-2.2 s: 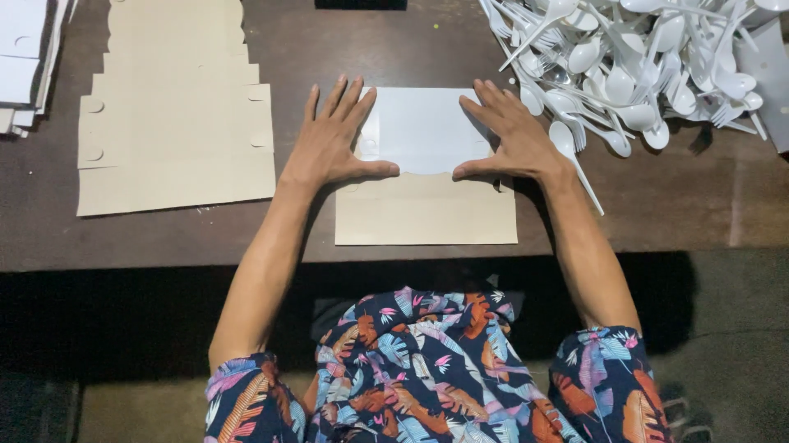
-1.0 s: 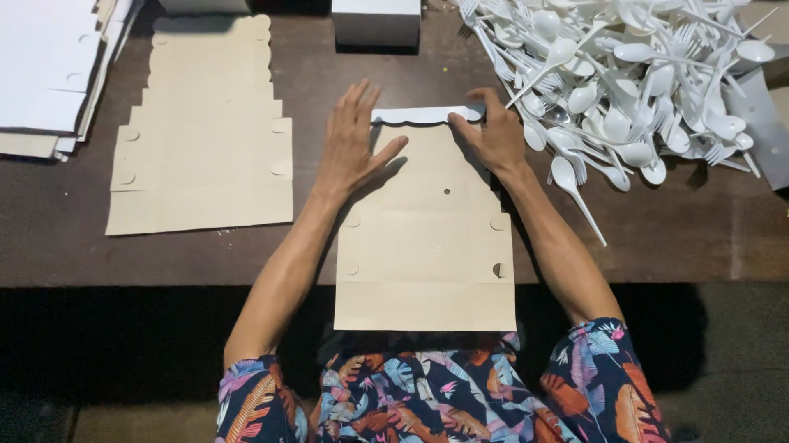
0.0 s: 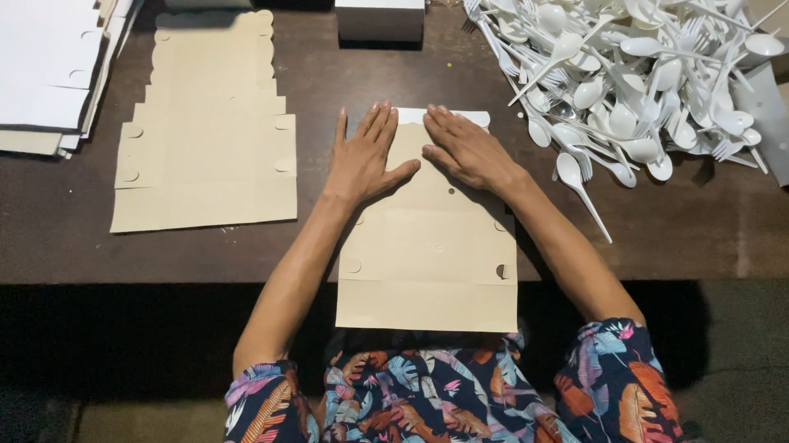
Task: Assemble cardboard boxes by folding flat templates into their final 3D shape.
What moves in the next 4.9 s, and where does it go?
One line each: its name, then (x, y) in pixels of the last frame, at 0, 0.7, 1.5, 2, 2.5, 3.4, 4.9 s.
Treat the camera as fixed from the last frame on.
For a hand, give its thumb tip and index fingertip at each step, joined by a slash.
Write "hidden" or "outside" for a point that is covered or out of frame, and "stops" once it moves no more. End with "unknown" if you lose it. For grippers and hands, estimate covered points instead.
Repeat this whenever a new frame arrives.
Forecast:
left hand: (420, 162)/(396, 113) (497, 178)/(477, 116) (419, 163)/(392, 111) (409, 163)/(383, 109) (409, 165)/(370, 112) (389, 121)/(366, 77) (398, 139)/(368, 97)
right hand: (423, 151)/(421, 117) (464, 156)/(474, 119) (434, 148)/(437, 115) (464, 149)/(468, 115) (459, 109)/(468, 95) (468, 122)/(447, 108) (406, 136)/(403, 106)

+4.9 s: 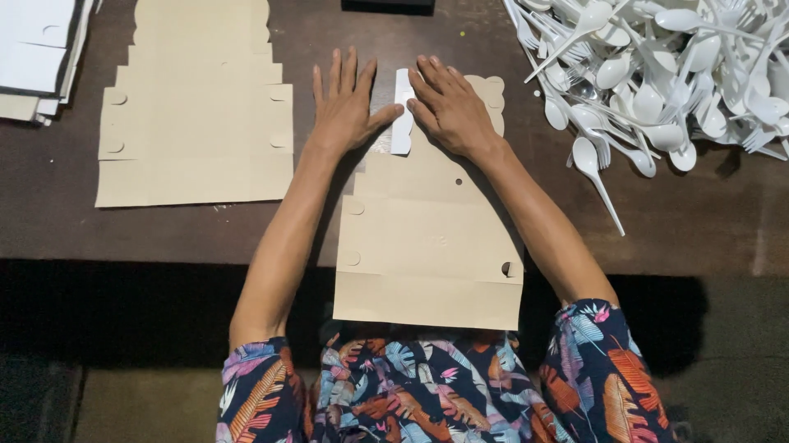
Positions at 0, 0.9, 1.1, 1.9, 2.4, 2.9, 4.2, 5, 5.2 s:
beige and white cardboard box template: (433, 199) (435, 200) (435, 197) (434, 198) (431, 181) (428, 182) (424, 183) (439, 172) (437, 165)
left hand: (402, 106)/(372, 59) (404, 93)/(362, 44) (403, 131)/(367, 74) (397, 134)/(357, 73) (394, 198)/(360, 155) (331, 170)/(321, 161) (379, 225)/(349, 177) (392, 199)/(392, 166) (378, 131)/(379, 110)
right hand: (411, 103)/(409, 69) (410, 104)/(405, 70) (410, 101)/(405, 66) (408, 104)/(405, 70) (412, 83)/(411, 53) (411, 84)/(409, 68) (403, 154)/(392, 150) (401, 196)/(391, 150) (412, 186)/(391, 139)

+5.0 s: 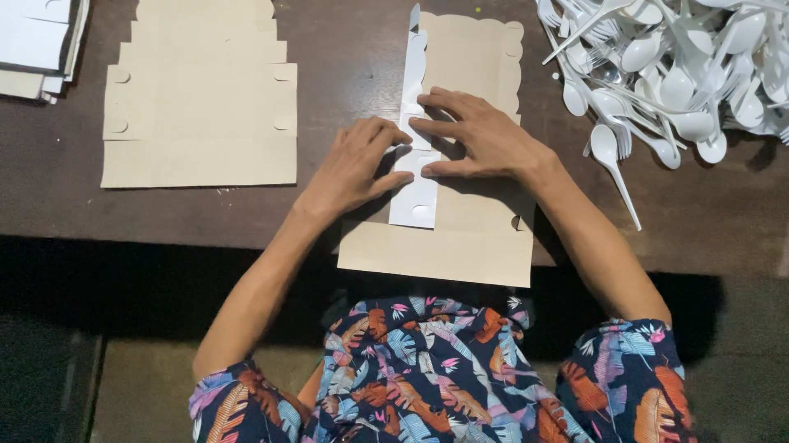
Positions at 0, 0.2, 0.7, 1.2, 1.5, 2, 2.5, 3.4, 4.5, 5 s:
beige and white cardboard box template: (459, 149) (457, 142) (460, 139) (463, 138) (461, 140) (461, 139) (459, 142) (457, 148) (457, 131) (460, 131)
left hand: (408, 177)/(409, 142) (395, 105)/(397, 82) (408, 120)/(408, 81) (403, 208)/(389, 121) (406, 83)/(374, 46) (398, 184)/(376, 115) (404, 92)/(373, 51) (358, 276)/(371, 208) (414, 201)/(412, 175) (409, 207)/(407, 145)
right hand: (418, 173)/(409, 126) (429, 164)/(409, 113) (427, 159)/(412, 107) (429, 156)/(415, 106) (429, 158)/(414, 109) (430, 159)/(415, 109) (425, 161)/(411, 111) (428, 166)/(413, 115) (410, 221)/(406, 147) (423, 219)/(415, 141)

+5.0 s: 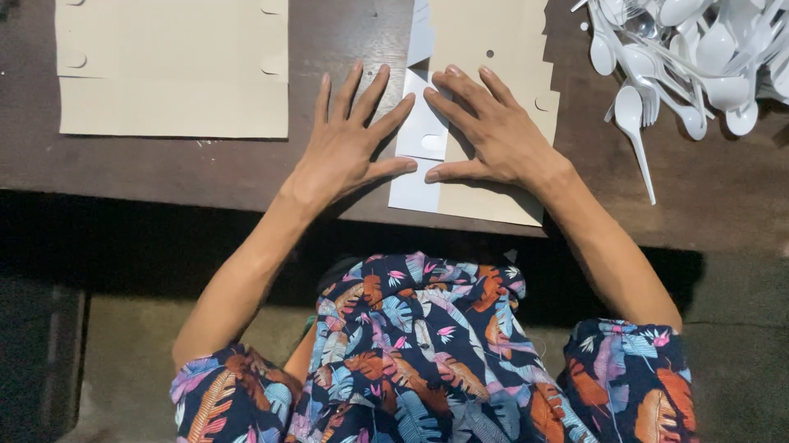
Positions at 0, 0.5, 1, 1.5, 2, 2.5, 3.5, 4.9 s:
beige and white cardboard box template: (478, 80) (475, 79) (477, 81) (476, 79) (473, 85) (485, 90) (489, 102) (500, 92)
left hand: (414, 167)/(415, 94) (408, 140)/(400, 89) (403, 187)/(396, 103) (415, 117)/(390, 47) (409, 221)/(384, 97) (540, 22)/outside (520, 4)/outside outside
right hand: (430, 180)/(426, 90) (428, 178)/(425, 89) (428, 180)/(426, 89) (428, 181)/(424, 90) (422, 197)/(416, 106) outside outside outside

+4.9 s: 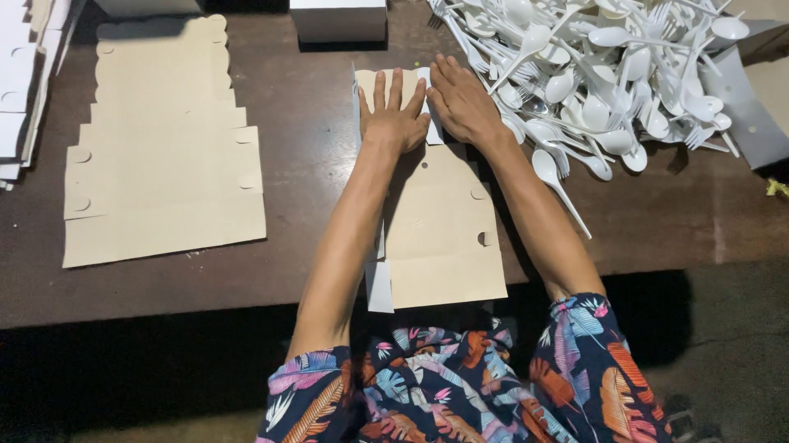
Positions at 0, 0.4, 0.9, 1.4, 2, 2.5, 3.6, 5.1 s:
beige and white cardboard box template: (427, 187) (425, 187) (425, 188) (418, 197) (421, 197) (424, 197) (411, 184) (406, 177)
left hand: (426, 113)/(421, 81) (424, 112)/(420, 81) (419, 115)/(421, 82) (448, 244)/(444, 166) (452, 245)/(448, 152) (460, 248)/(430, 170) (432, 220)/(430, 175) (432, 208)/(429, 163)
right hand: (429, 88)/(431, 64) (436, 143)/(433, 111) (449, 164)/(444, 146) (461, 160)/(468, 154) (471, 164)/(461, 147) (464, 181)/(475, 192) (435, 184)/(442, 140) (438, 203)/(444, 164)

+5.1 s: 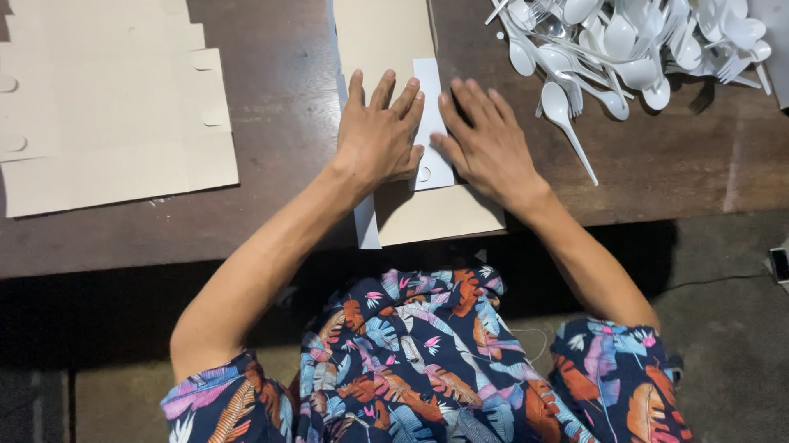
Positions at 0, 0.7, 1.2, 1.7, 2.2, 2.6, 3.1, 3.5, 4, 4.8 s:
left hand: (425, 146)/(424, 93) (437, 165)/(421, 93) (451, 160)/(421, 89) (433, 196)/(436, 97) (429, 196)/(436, 93) (428, 196)/(437, 93) (429, 193)/(437, 92) (428, 195)/(436, 93) (445, 133)/(438, 82) (361, 150)/(356, 149)
right hand: (432, 140)/(440, 93) (459, 202)/(460, 173) (462, 172)/(450, 159) (461, 180)/(450, 159) (452, 196)/(454, 145) (461, 222)/(462, 167) (447, 186)/(445, 145) (455, 217)/(440, 182) (424, 166)/(437, 108) (478, 159)/(471, 89)

